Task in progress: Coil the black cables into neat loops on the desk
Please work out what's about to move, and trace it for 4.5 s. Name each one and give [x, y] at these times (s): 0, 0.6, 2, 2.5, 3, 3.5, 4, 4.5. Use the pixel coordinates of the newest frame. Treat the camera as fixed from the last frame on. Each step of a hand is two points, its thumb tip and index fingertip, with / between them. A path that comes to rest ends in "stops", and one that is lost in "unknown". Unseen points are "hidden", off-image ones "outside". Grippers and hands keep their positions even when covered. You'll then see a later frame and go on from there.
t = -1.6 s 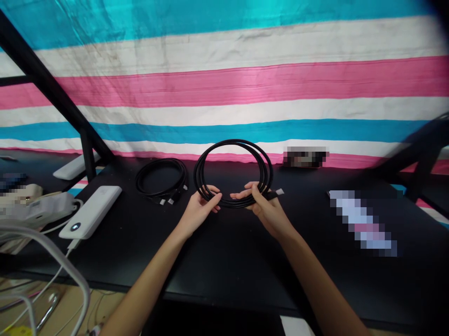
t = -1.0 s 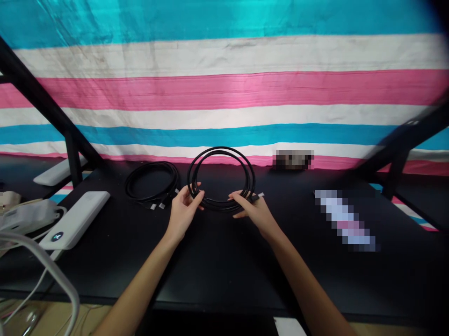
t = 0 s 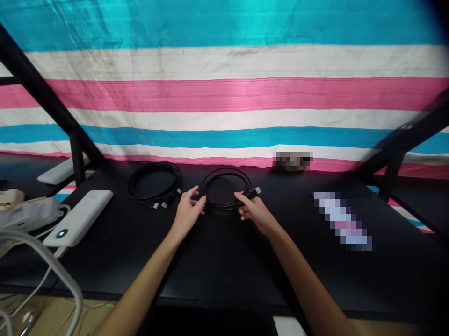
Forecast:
black cable: [226, 189] [221, 194] [225, 189] [229, 186] [230, 184] [228, 179] stops
left hand: [204, 196]/[200, 187] [223, 218]/[226, 208] [207, 203]/[208, 193] [204, 201]/[206, 187] [204, 198]/[206, 190] [203, 197]/[206, 191] [202, 197]/[205, 192] [178, 194]/[172, 184]
right hand: [234, 194]/[234, 195] [229, 198]/[228, 204] [236, 192]/[231, 195] [237, 190]/[234, 194] [240, 192]/[236, 190] [239, 194]/[236, 194] [238, 194]/[240, 186] [249, 190]/[247, 188]

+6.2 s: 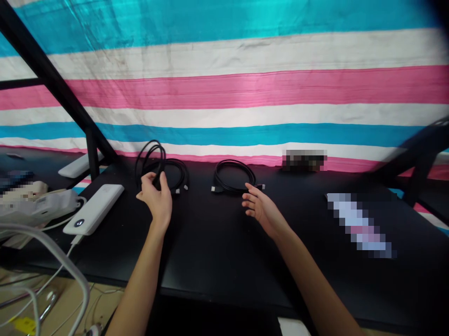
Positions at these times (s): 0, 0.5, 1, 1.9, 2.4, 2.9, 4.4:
black cable: [151, 166] [166, 158] [219, 190] [217, 192] [222, 200] [212, 178] [210, 184]
left hand: [163, 174]/[158, 174] [191, 185]/[189, 175] [223, 210]/[230, 205] [194, 180]/[197, 180] [187, 175]/[192, 183] [138, 177]/[148, 183] [146, 175]/[164, 184]
right hand: [249, 191]/[244, 183] [242, 193]/[235, 192] [242, 190]/[240, 185] [245, 187]/[242, 184] [258, 177]/[257, 190] [289, 175]/[269, 181] [250, 188]/[239, 180]

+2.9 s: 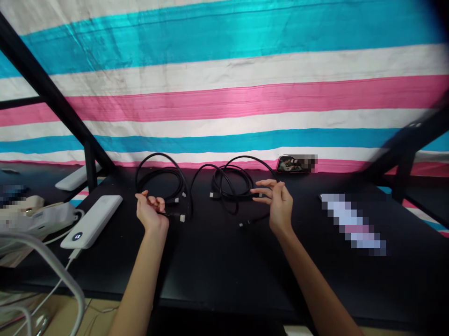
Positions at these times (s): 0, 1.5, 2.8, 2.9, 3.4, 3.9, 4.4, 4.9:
black cable: [209, 185] [208, 191] [231, 201] [231, 201] [233, 202] [233, 205] [227, 209] [228, 209]
left hand: [137, 186]/[147, 193] [145, 184]/[163, 193] [201, 192]/[199, 189] [203, 194]/[194, 180] [211, 200]/[208, 183] [214, 205]/[214, 185] [211, 197]/[215, 198] [202, 190]/[213, 195]
right hand: [281, 179]/[264, 185] [246, 193]/[236, 186] [252, 189]/[243, 191] [256, 192]/[242, 185] [275, 204]/[257, 194] [276, 209]/[258, 202] [243, 191]/[246, 184] [249, 189]/[249, 186]

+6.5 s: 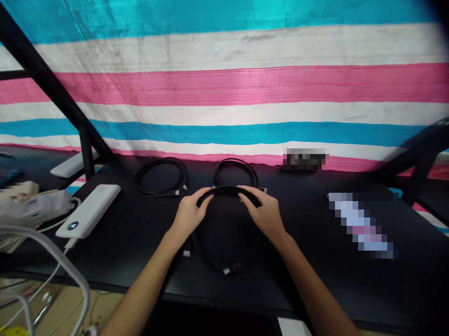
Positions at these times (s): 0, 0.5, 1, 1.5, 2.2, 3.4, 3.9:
black cable: [227, 227] [226, 224] [224, 213] [216, 200] [225, 202] [228, 217] [230, 221]
left hand: [211, 197]/[214, 189] [213, 191]/[216, 203] [201, 188]/[186, 206] [182, 181]/[173, 201] [200, 180]/[206, 186] [215, 196]/[216, 194] [206, 188]/[218, 198]
right hand: [242, 194]/[237, 187] [245, 191]/[240, 184] [247, 188]/[241, 187] [229, 209]/[229, 219] [240, 197]/[255, 215] [250, 184]/[243, 182] [250, 186]/[244, 192]

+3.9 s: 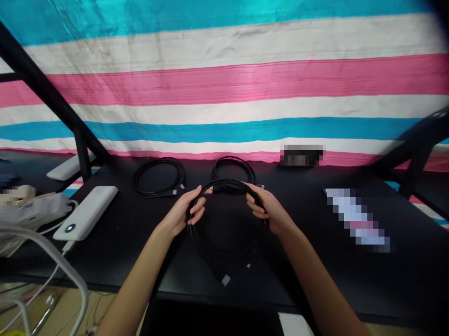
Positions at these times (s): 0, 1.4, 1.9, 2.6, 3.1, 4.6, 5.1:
black cable: [227, 218] [230, 204] [234, 195] [221, 188] [225, 184] [235, 175] [232, 174]
left hand: [202, 187]/[214, 196] [209, 191]/[224, 204] [217, 197]/[218, 205] [203, 185]/[202, 190] [208, 186]/[201, 196] [224, 184]/[219, 187] [223, 184]/[216, 177]
right hand: [246, 183]/[241, 190] [258, 179]/[257, 182] [262, 175]/[258, 176] [230, 202]/[235, 203] [245, 187]/[243, 181] [249, 183]/[251, 176] [250, 185]/[253, 172]

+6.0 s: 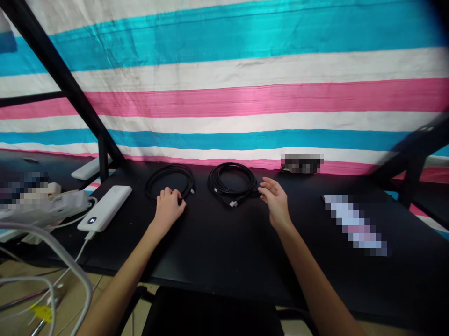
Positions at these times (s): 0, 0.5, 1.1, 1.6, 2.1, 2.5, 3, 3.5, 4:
black cable: [169, 183] [177, 196] [201, 231] [223, 229] [232, 223] [222, 196] [215, 187] [224, 206] [230, 208]
left hand: [182, 200]/[180, 198] [190, 218]/[190, 214] [177, 211]/[176, 214] [205, 207]/[201, 210] [201, 207]/[204, 223] [167, 190]/[171, 197] [124, 187]/[130, 200] [168, 207]/[182, 213] [178, 216]/[172, 235]
right hand: [258, 187]/[262, 179] [250, 190]/[252, 185] [236, 199]/[235, 194] [238, 194]/[229, 196] [250, 190]/[240, 190] [288, 174]/[274, 172] [312, 172]/[294, 167] [277, 179]/[249, 179] [266, 182]/[244, 182]

